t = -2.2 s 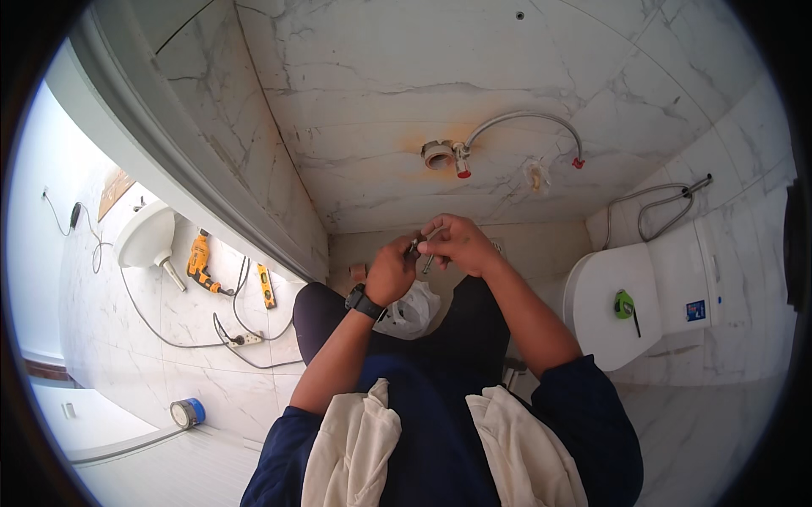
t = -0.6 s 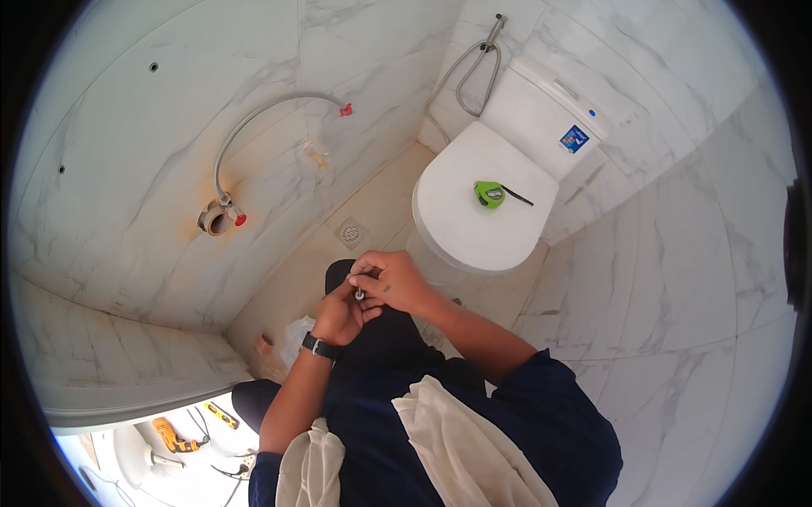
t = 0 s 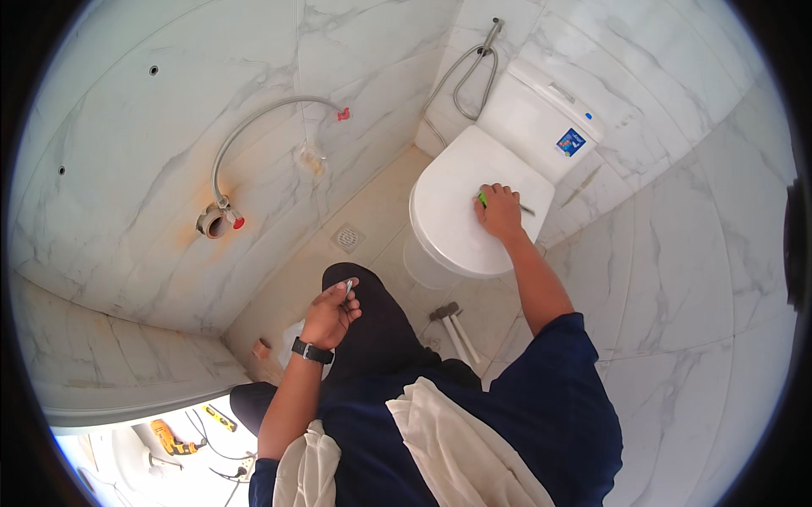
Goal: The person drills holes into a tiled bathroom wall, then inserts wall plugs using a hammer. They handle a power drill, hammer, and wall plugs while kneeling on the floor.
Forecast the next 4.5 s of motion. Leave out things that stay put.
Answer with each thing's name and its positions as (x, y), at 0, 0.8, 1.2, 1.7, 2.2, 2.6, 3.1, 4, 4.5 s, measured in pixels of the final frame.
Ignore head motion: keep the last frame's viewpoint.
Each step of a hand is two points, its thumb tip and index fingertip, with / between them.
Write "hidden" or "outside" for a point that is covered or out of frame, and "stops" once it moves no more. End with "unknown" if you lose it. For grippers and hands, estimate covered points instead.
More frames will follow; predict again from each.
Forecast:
metal screws: (349, 286) (337, 287) (340, 283) (340, 292) (337, 295) (340, 293) (352, 294) (408, 256) (457, 211)
green tape measure: (485, 199) (523, 224) (542, 206) (480, 256) (506, 195) (497, 202) stops
white toilet lid: (478, 202) (495, 180) (498, 172) (483, 197) stops
left hand: (340, 283)/(354, 283) (326, 284)/(337, 286) (328, 282)/(339, 284) (331, 285)/(341, 292) (333, 291)/(340, 291) (341, 290)/(347, 288) (355, 290)/(365, 289) (376, 309)/(373, 286) (284, 370)/(279, 354)
right hand: (468, 204)/(482, 188) (500, 242)/(524, 208) (512, 229)/(540, 193) (463, 274)/(482, 246) (493, 199)/(505, 196) (444, 210)/(458, 192) (364, 287)/(362, 282) (416, 249)/(414, 247) (462, 197)/(466, 193)

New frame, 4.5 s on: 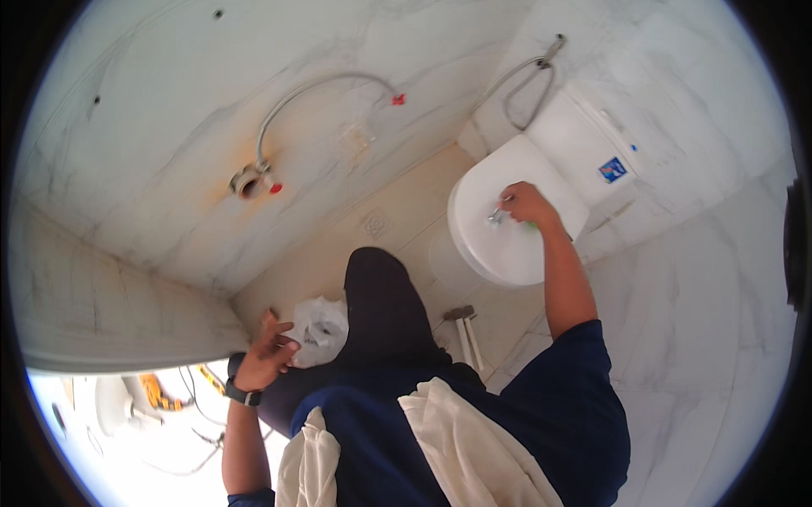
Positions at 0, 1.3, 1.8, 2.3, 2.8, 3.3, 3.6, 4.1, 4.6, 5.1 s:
white plastic bag: (320, 331) (296, 332) (203, 372) (162, 454) (253, 499) outside stops
left hand: (296, 346)/(292, 328) (243, 413)/(237, 405) (271, 361)/(221, 337) (158, 454)/(166, 444) outside (228, 425)/(231, 420) (244, 338)/(228, 324) (217, 342)/(254, 318) (254, 455)/(251, 449) outside
right hand: (501, 204)/(505, 200) (299, 352)/(293, 344) (225, 356)/(210, 354) (146, 375)/(112, 364) (316, 275)/(298, 255) (291, 297)/(307, 292) (232, 323)/(229, 334) (261, 315)/(283, 317) (425, 302)/(434, 281) (467, 251)/(486, 243)

